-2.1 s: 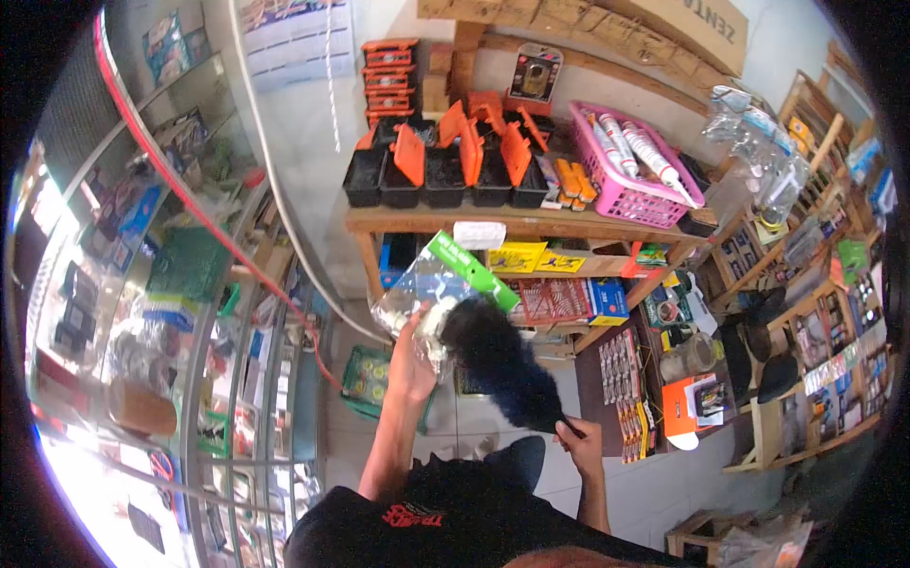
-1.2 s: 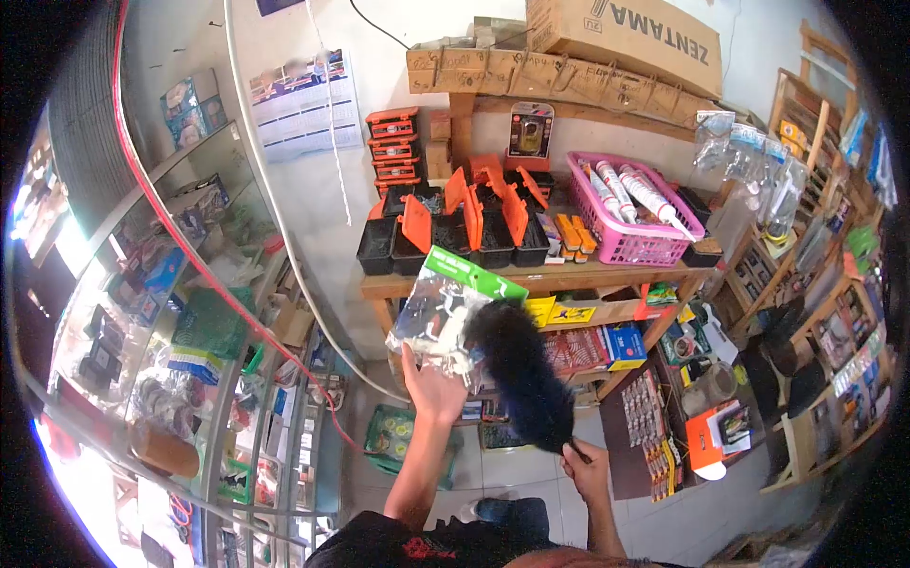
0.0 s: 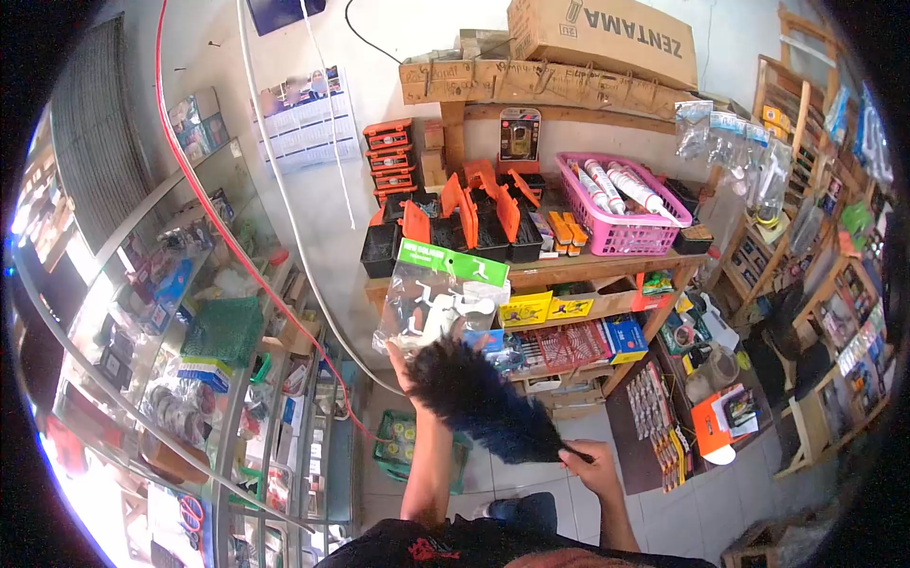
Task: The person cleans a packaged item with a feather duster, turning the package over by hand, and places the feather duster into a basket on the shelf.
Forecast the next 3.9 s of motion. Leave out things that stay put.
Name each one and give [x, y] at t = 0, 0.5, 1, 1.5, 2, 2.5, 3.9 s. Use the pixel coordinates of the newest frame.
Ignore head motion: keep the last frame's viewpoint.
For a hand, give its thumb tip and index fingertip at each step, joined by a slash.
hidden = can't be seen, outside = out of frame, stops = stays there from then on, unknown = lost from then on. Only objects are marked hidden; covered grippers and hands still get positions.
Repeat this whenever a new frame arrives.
black and blue feather duster: [486, 406] [486, 422] [504, 406] [479, 425] [482, 396] [502, 382] [429, 440]
clear faucet package with green header: [441, 298] [447, 308] [462, 302] [443, 323] [428, 353] [418, 356] [410, 377]
left hand: [388, 345]/[420, 309] [389, 354]/[424, 316] [408, 347]/[446, 315] [387, 363]/[428, 329] [381, 388]/[414, 366] [383, 389]/[415, 369] [367, 421]/[388, 394]
right hand: [562, 456]/[561, 452] [566, 468]/[564, 463] [574, 466]/[570, 467] [553, 476]/[551, 471] [550, 451]/[545, 446] [551, 457]/[545, 448] [506, 478]/[500, 469]

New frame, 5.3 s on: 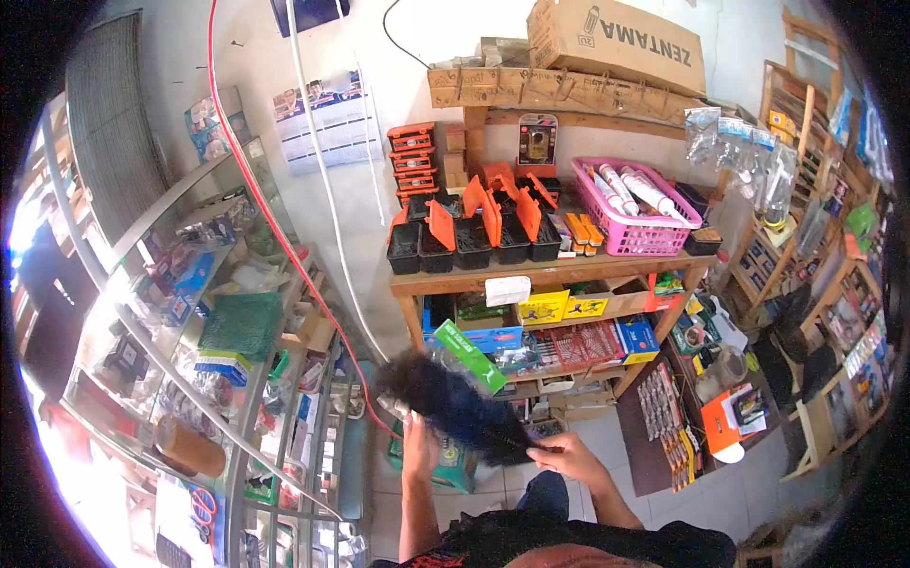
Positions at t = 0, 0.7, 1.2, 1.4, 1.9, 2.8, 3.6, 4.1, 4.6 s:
black and blue feather duster: [458, 410] [498, 392] [487, 401] [471, 422] [466, 425] [498, 394] [507, 387] [503, 395] [462, 423]
clear faucet package with green header: [452, 364] [454, 386] [478, 359] [479, 362] [473, 371] [451, 382] [489, 345] [491, 355] [466, 360]
left hand: [417, 412]/[417, 394] [438, 399]/[454, 378] [432, 396]/[448, 379] [426, 398]/[448, 380] [417, 404]/[440, 384] [400, 398]/[439, 373] [421, 376]/[452, 354] [429, 374]/[452, 357] [393, 390]/[427, 366]
right hand: [530, 452]/[529, 454] [554, 456]/[549, 459] [555, 452]/[546, 448] [548, 464]/[540, 461] [548, 458]/[547, 461] [564, 445]/[557, 445] [569, 441]/[573, 450] [562, 442]/[568, 455] [542, 451]/[545, 458]

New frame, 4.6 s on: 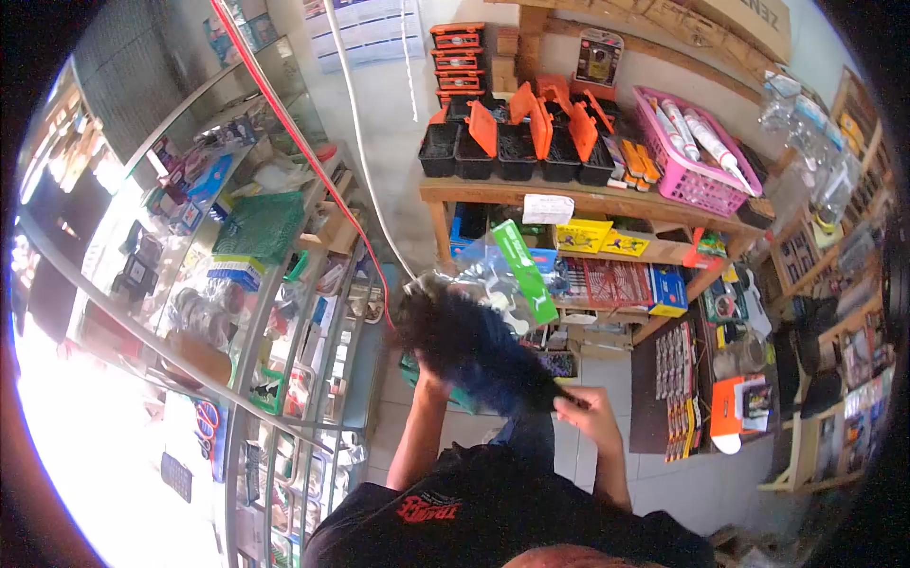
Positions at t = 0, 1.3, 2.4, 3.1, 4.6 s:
black and blue feather duster: [478, 352] [491, 326] [560, 327] [535, 323] [562, 362]
clear faucet package with green header: [493, 284] [463, 277] [477, 306] [441, 294] [515, 264]
left hand: [406, 309]/[448, 284] [421, 319]/[427, 296] [481, 323]/[482, 304] [435, 332]/[439, 298] [488, 311]/[481, 264]
right hand: [557, 400]/[559, 408] [560, 384]/[564, 397] [598, 411]/[594, 421] [549, 408]/[551, 425] [612, 431]/[616, 439]

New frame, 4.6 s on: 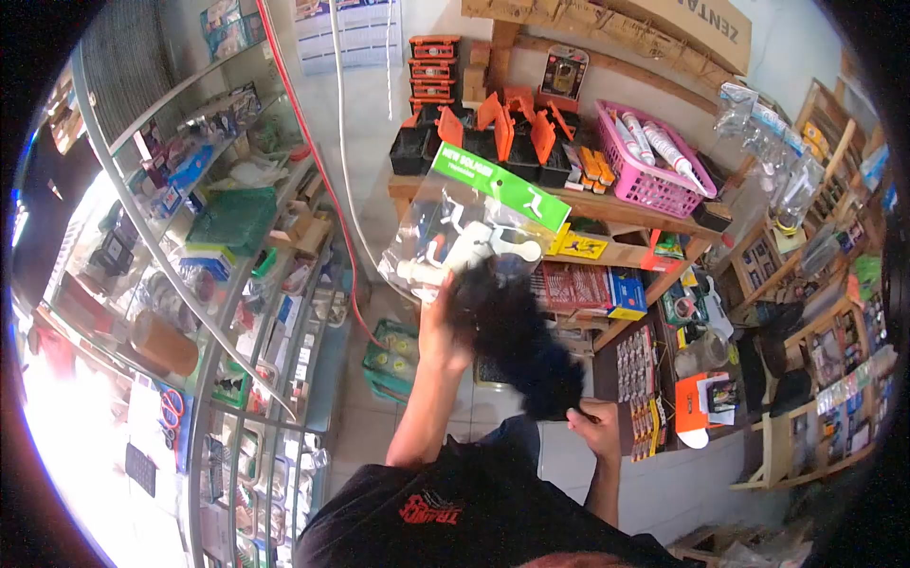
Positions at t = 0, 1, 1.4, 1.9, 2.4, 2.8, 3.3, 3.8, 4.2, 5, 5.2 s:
black and blue feather duster: [520, 341] [573, 409] [618, 386] [590, 323] [473, 287] [475, 274] [514, 248] [510, 289] [513, 235] [459, 238] [467, 234]
clear faucet package with green header: [473, 234] [514, 367] [558, 354] [550, 272] [487, 231] [477, 210] [487, 215] [512, 222] [478, 213] [471, 169] [473, 165]
left hand: [449, 273]/[443, 236] [507, 414]/[503, 380] [544, 384]/[554, 361] [529, 295]/[539, 278] [455, 262]/[472, 247] [450, 242]/[465, 230] [445, 242]/[470, 221] [470, 258]/[485, 237] [443, 221]/[464, 208] [410, 196]/[433, 185] [413, 191]/[441, 176]
right hand: [573, 407]/[577, 416] [619, 460]/[624, 470] [646, 449]/[647, 461] [622, 397]/[622, 409] [532, 345]/[529, 355] [555, 348]/[542, 341] [600, 307]/[589, 294] [608, 315]/[595, 306] [583, 303]/[574, 296] [552, 294]/[546, 293] [556, 293]/[549, 292]

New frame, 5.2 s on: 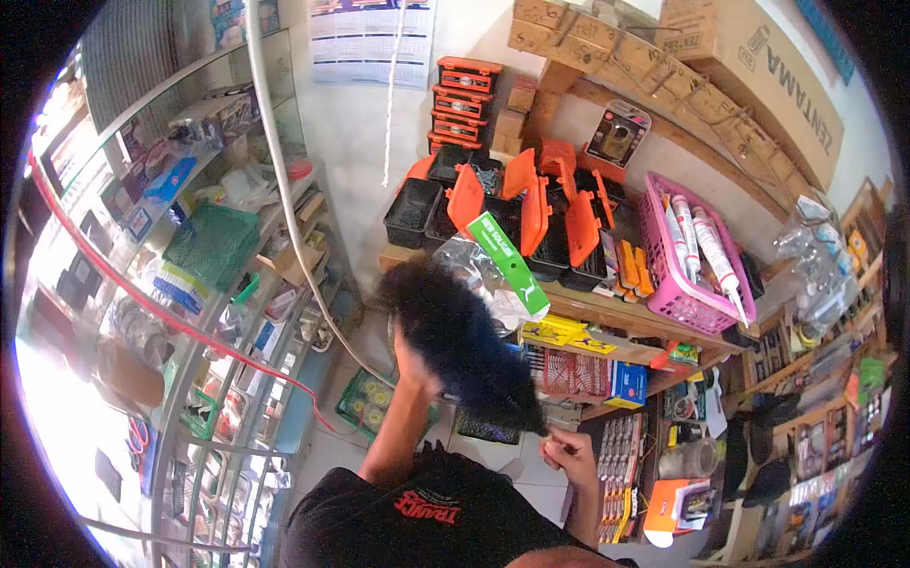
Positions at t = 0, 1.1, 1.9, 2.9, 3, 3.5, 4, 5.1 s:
black and blue feather duster: [462, 346] [440, 350] [424, 386] [472, 361] [493, 350] [508, 352] [674, 338] [707, 299]
clear faucet package with green header: [483, 277] [441, 289] [419, 290] [435, 309] [415, 322] [439, 353] [523, 390] [549, 429]
left hand: [398, 304]/[439, 283] [361, 308]/[406, 292] [360, 321]/[401, 299] [397, 326]/[416, 312] [406, 331]/[425, 316] [427, 357]/[441, 338] [485, 413]/[507, 391] [508, 454]/[546, 429]
right hand: [549, 440]/[542, 433] [520, 445]/[514, 443] [506, 467]/[503, 455] [549, 453]/[544, 447] [551, 448]/[545, 450] [569, 447]/[565, 450] [566, 454]/[565, 444] [597, 409]/[600, 392]

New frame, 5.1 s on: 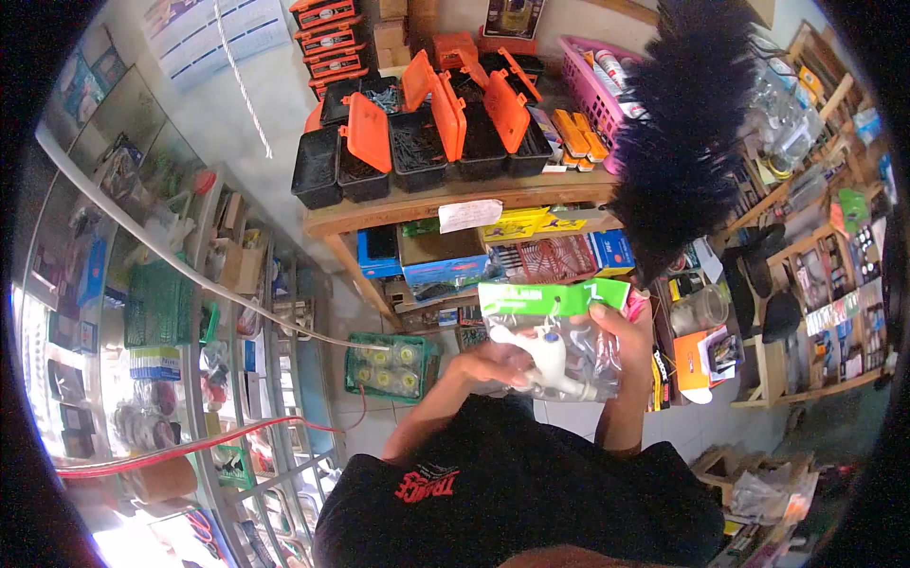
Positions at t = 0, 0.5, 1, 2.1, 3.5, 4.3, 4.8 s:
black and blue feather duster: [680, 149] [673, 203] [474, 292] [467, 312] [459, 362] [493, 296] [458, 360]
clear faucet package with green header: [552, 341] [448, 258] [371, 255] [400, 264] [436, 280] [415, 301] [398, 278]
left hand: [519, 382]/[548, 337] [420, 280]/[439, 248] [358, 281]/[385, 243] [383, 288]/[411, 262] [412, 308]/[430, 289] [400, 310]/[431, 296] [366, 296]/[393, 279]
right hand: [595, 306]/[591, 284] [634, 337]/[616, 342] [555, 362]/[553, 366] [551, 365]/[563, 376] [552, 370]/[568, 377] [550, 368]/[564, 379] [558, 369]/[573, 382]

